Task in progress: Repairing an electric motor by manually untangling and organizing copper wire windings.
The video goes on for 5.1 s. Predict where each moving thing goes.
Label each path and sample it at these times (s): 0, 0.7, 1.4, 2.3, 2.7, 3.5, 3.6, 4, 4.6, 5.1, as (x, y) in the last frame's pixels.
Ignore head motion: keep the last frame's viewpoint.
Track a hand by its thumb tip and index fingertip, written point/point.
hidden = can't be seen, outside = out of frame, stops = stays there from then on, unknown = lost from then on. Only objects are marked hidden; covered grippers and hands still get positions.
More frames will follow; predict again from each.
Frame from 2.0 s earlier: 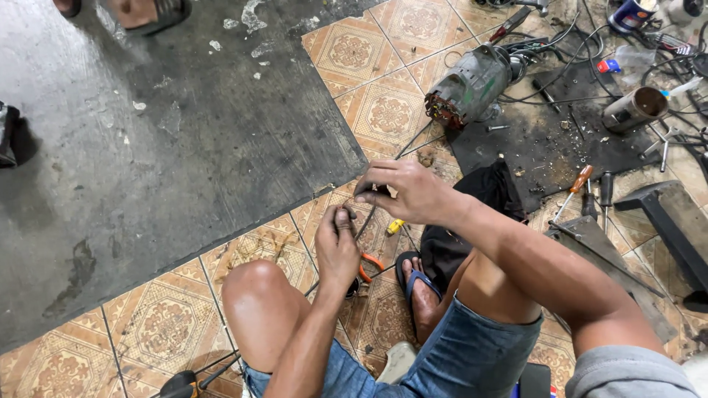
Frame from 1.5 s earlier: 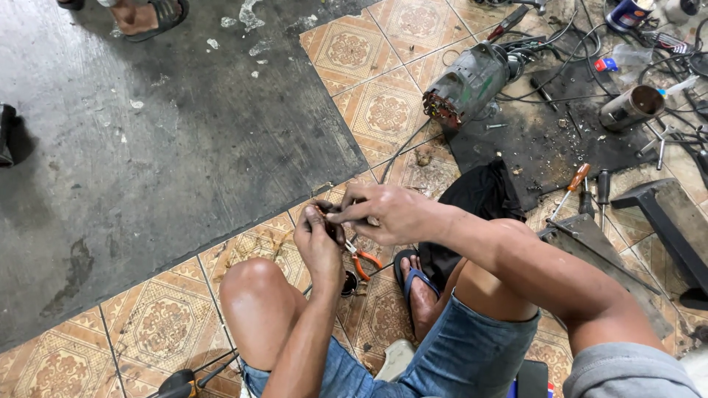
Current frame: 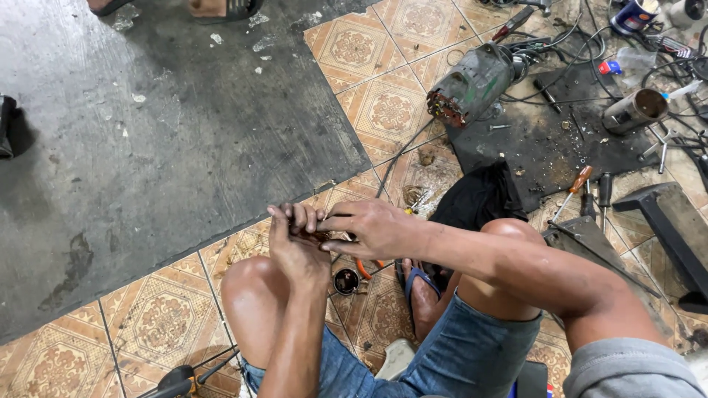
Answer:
bundle of copper wire windings: (314, 234) (314, 225) (313, 230) (303, 225) (313, 222) (317, 214) (317, 213) (323, 204) (317, 215) (316, 211)
left hand: (266, 209)/(291, 214) (277, 216)/(301, 215) (274, 215)/(297, 216) (266, 208)/(287, 218) (273, 202)/(295, 210) (299, 200)/(318, 200) (299, 200)/(315, 198) (307, 193)/(326, 183) (292, 201)/(310, 200) (302, 207)/(321, 210)
right hand: (321, 247)/(317, 230) (336, 237)/(324, 233) (330, 247)/(321, 240) (327, 237)/(320, 229) (324, 236)/(320, 221) (327, 222)/(340, 237) (324, 221)/(344, 235) (337, 215)/(354, 238) (322, 209)/(342, 234) (339, 239)/(348, 243)

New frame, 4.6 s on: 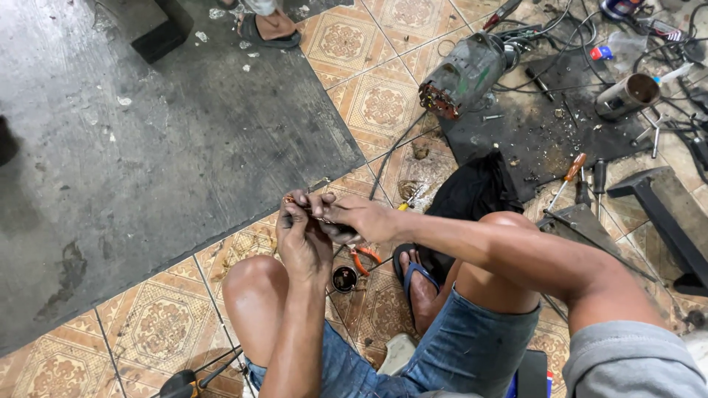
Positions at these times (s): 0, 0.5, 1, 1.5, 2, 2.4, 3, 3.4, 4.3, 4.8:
bundle of copper wire windings: (312, 216) (311, 211) (324, 219) (325, 230) (256, 220) (258, 221) (314, 221) (328, 224) (348, 226) (326, 216)
left hand: (286, 203)/(304, 201) (296, 209)/(316, 210) (322, 224)/(336, 220) (329, 232)/(346, 229) (235, 224)/(247, 218) (231, 214)/(251, 214) (293, 201)/(316, 214) (314, 201)/(334, 215) (348, 217)/(352, 250) (309, 204)/(334, 222)
right hand: (317, 210)/(338, 234) (335, 239)/(344, 243) (342, 240)/(357, 239) (335, 247)/(341, 244) (318, 230)/(309, 219) (321, 223)/(310, 223) (336, 229)/(321, 226) (337, 232)/(324, 217) (352, 235)/(346, 215) (344, 193)/(346, 191)

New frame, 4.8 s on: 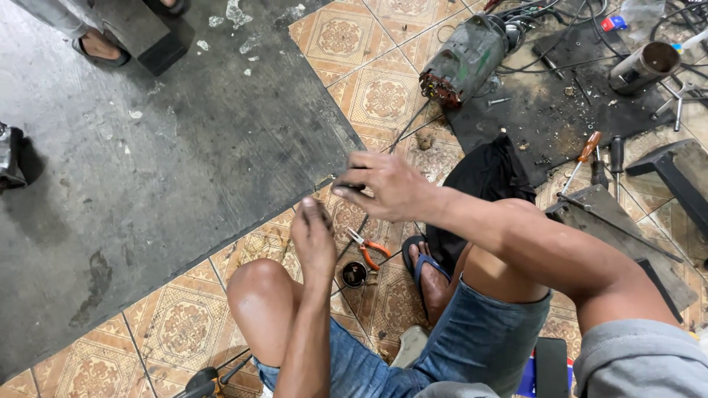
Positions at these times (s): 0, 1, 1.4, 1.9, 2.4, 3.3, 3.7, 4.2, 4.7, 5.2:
bundle of copper wire windings: (323, 213) (316, 205) (301, 218) (304, 220) (306, 220) (289, 228) (290, 227) (303, 227) (305, 221) (299, 224)
left hand: (305, 202)/(331, 218) (309, 202)/(323, 214) (277, 208)/(295, 210) (272, 205)/(289, 197) (278, 196)/(296, 185) (245, 220)/(273, 227) (245, 217)/(278, 225) (264, 216)/(285, 223) (277, 214)/(297, 217) (279, 217)/(292, 218)
right hand: (336, 189)/(339, 188) (335, 192)/(326, 192) (318, 219)/(311, 225) (315, 222)/(296, 207) (315, 228)/(298, 212) (312, 242)/(331, 234) (314, 240)/(336, 236) (311, 248)/(328, 231) (314, 239)/(311, 212) (312, 238)/(318, 228)

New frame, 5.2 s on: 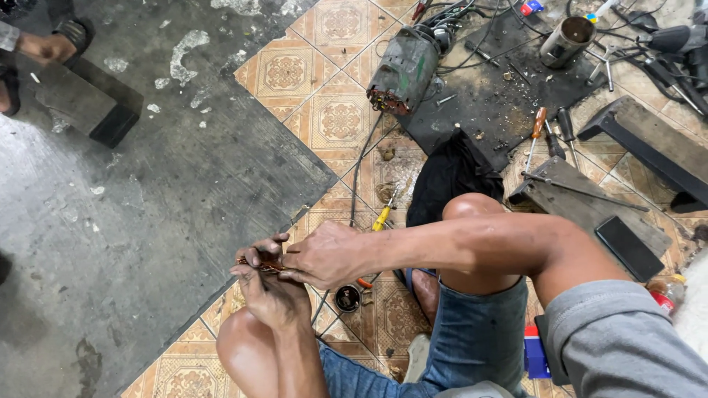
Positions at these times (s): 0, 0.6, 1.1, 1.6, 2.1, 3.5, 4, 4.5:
bundle of copper wire windings: (269, 266) (270, 266) (267, 260) (280, 263) (262, 264) (201, 276) (215, 321) (192, 308)
left hand: (244, 266)/(259, 263) (230, 270)/(257, 264) (231, 266)/(261, 259) (247, 246)/(260, 251) (221, 266)/(252, 255) (161, 332)/(160, 353) (146, 370)/(167, 356) (126, 366)/(160, 331)
right hand: (284, 277)/(291, 264) (277, 282)/(278, 246) (287, 263)/(281, 252) (281, 281)/(299, 268) (274, 270)/(292, 273) (262, 225)/(274, 218) (238, 281)/(246, 273) (267, 283)/(282, 271)

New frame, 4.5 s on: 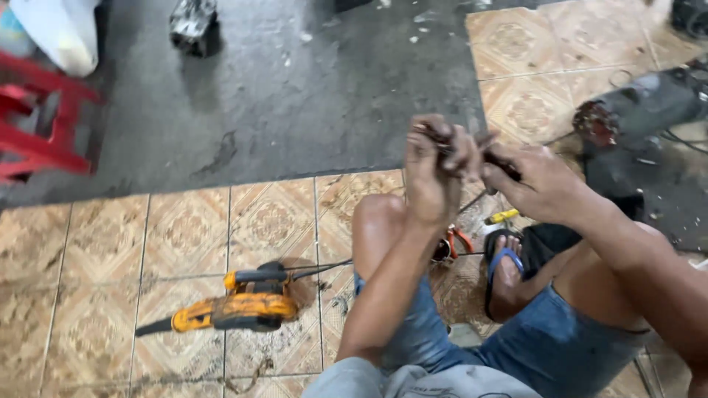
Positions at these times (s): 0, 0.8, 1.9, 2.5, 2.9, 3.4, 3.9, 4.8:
bundle of copper wire windings: (442, 144) (442, 88) hidden hidden hidden outside outside outside
left hand: (422, 138)/(449, 135) (420, 77)/(449, 79) unknown
right hand: (483, 171)/(489, 174) (485, 108)/(487, 105) unknown

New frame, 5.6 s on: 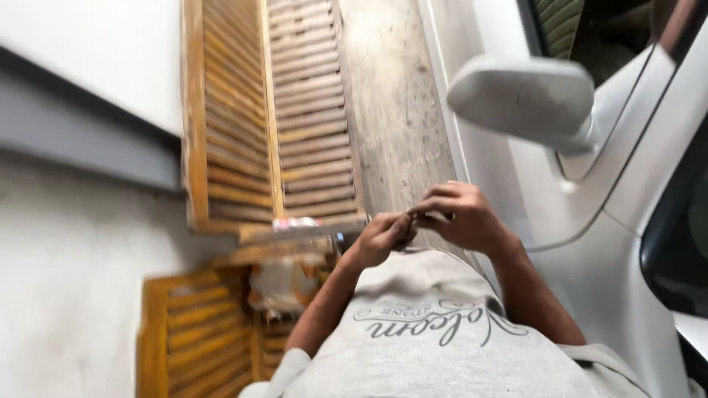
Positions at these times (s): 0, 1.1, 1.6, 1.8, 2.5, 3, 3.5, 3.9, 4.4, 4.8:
bundle of copper wire windings: (410, 224) outside outside outside outside outside outside outside outside outside
left hand: (407, 214)/(403, 241) outside outside outside outside outside outside outside outside outside
right hand: (407, 218)/(409, 214) outside outside outside outside outside outside outside outside outside

